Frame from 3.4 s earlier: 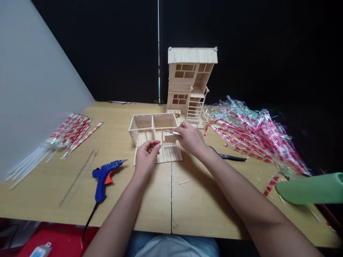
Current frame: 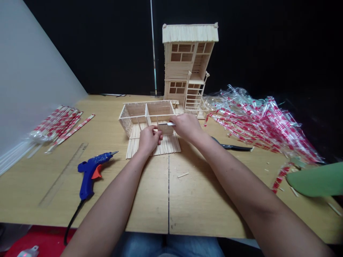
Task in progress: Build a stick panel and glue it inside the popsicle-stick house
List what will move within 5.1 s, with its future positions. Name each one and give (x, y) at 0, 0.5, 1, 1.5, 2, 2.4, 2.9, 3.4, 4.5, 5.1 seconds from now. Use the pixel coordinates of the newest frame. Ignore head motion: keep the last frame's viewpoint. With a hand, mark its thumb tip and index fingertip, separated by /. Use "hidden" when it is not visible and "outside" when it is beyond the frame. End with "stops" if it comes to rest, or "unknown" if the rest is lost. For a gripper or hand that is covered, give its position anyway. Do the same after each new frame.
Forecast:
white craft knife: (169, 124) (169, 123) (169, 125) (169, 124) (169, 125) (168, 123) (167, 122) (167, 122) (192, 131) (190, 173)
left hand: (161, 131)/(162, 130) (161, 131)/(162, 130) (160, 131)/(162, 131) (160, 131)/(162, 132) (159, 130)/(161, 129) (159, 127)/(160, 126) (159, 123)/(159, 122) (158, 123)/(159, 123) (156, 131)/(158, 129) (162, 137)/(161, 141)
right hand: (173, 123)/(171, 123) (170, 123)/(172, 123) (170, 125)/(173, 125) (170, 125)/(173, 125) (169, 125)/(173, 126) (168, 124)/(172, 125) (166, 123)/(170, 126) (167, 124)/(170, 125) (198, 137)/(194, 138) (189, 172)/(191, 167)

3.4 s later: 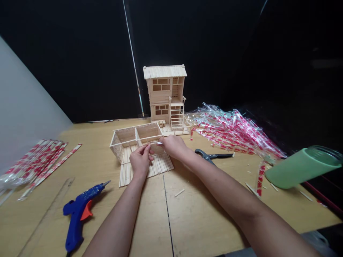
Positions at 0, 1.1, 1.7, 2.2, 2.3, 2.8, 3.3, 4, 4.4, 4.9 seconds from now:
white craft knife: (158, 143) (181, 149) (186, 190) (218, 203) (217, 200) (224, 196) (224, 196) (221, 184) (207, 203) (222, 185)
short wooden stick piece: (179, 193) (179, 193) (179, 193) (180, 190) (183, 193) (159, 197) (199, 182) stops
left hand: (150, 145)/(151, 145) (149, 153)/(150, 150) (155, 158)/(154, 162) (179, 196)/(177, 192) (176, 196)/(176, 194) (159, 208)/(159, 209) (190, 203)/(192, 193) (198, 208)/(198, 209) (204, 196)/(200, 199) (187, 210)/(184, 232)
right hand: (158, 144)/(161, 145) (187, 152)/(184, 154) (186, 189)/(187, 184) (215, 203)/(214, 196) (217, 201)/(215, 193) (178, 254)/(172, 208) (201, 222)/(194, 220) (221, 191)/(219, 194) (206, 211)/(205, 215) (227, 185)/(226, 179)

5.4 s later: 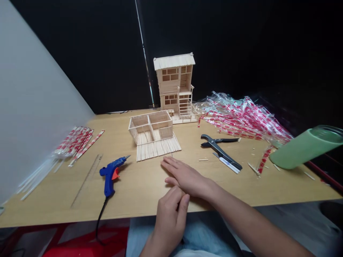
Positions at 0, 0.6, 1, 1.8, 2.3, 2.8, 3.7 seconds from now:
blue hot glue gun: (111, 172) (111, 172) (111, 172) (111, 172) (111, 172) (111, 172) (176, 158)
left hand: (185, 195)/(186, 209) (171, 192)/(175, 199) (171, 194)/(176, 201) (172, 194)/(176, 202) (172, 194)/(176, 202) (132, 187)/(132, 190) (179, 181)/(170, 166)
right hand: (168, 180)/(164, 163) (178, 136)/(175, 133) (164, 129)/(162, 129) (166, 130)/(164, 132) (164, 130)/(164, 130) (178, 151)/(185, 157) (171, 180)/(166, 170)

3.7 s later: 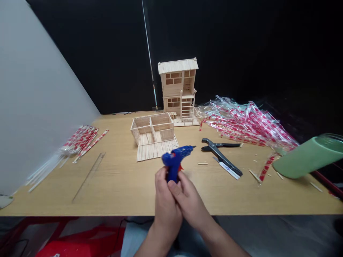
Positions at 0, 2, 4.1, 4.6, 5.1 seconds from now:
blue hot glue gun: (175, 160) hidden outside hidden outside
small wooden stick panel: (167, 134) (157, 161) hidden hidden (171, 179)
left hand: (176, 182)/(167, 167) (156, 157)/(154, 158) unknown

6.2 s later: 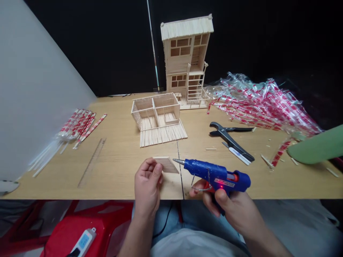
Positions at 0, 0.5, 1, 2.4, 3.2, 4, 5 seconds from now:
blue hot glue gun: (215, 177) (214, 178) (214, 179) (213, 180) (152, 150) (116, 153) (116, 153)
small wooden stick panel: (167, 165) (167, 166) (165, 165) (155, 159) (102, 171) (127, 166) hidden
left hand: (163, 164)/(157, 162) (163, 166)/(157, 164) (161, 164)/(154, 162) (153, 159)/(146, 157) (97, 174)/(96, 169) (122, 166)/(121, 161) (158, 123)/(158, 124)
right hand: (216, 190)/(196, 190) (214, 192)/(198, 196) (211, 190)/(199, 197) (211, 191)/(200, 200) (144, 148)/(144, 167) (130, 149)/(130, 151) (175, 112)/(175, 112)

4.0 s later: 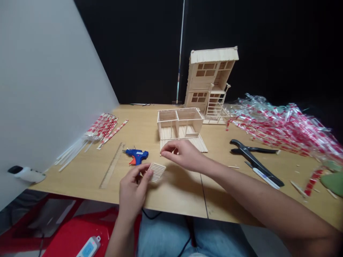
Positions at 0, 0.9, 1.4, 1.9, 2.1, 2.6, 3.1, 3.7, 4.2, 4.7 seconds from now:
left hand: (152, 171)/(150, 166) (183, 133)/(181, 134) (185, 132)/(182, 132) (187, 128)/(186, 128) (186, 128)/(186, 127) (188, 128)/(188, 127) stops
right hand: (161, 156)/(160, 158) (199, 125)/(199, 124) (197, 125)/(198, 124) (197, 125)/(197, 124) (197, 125)/(196, 125) (199, 125)/(196, 125) (199, 125)/(196, 126) (202, 125)/(199, 125) (203, 126)/(201, 115) (201, 125)/(200, 123)

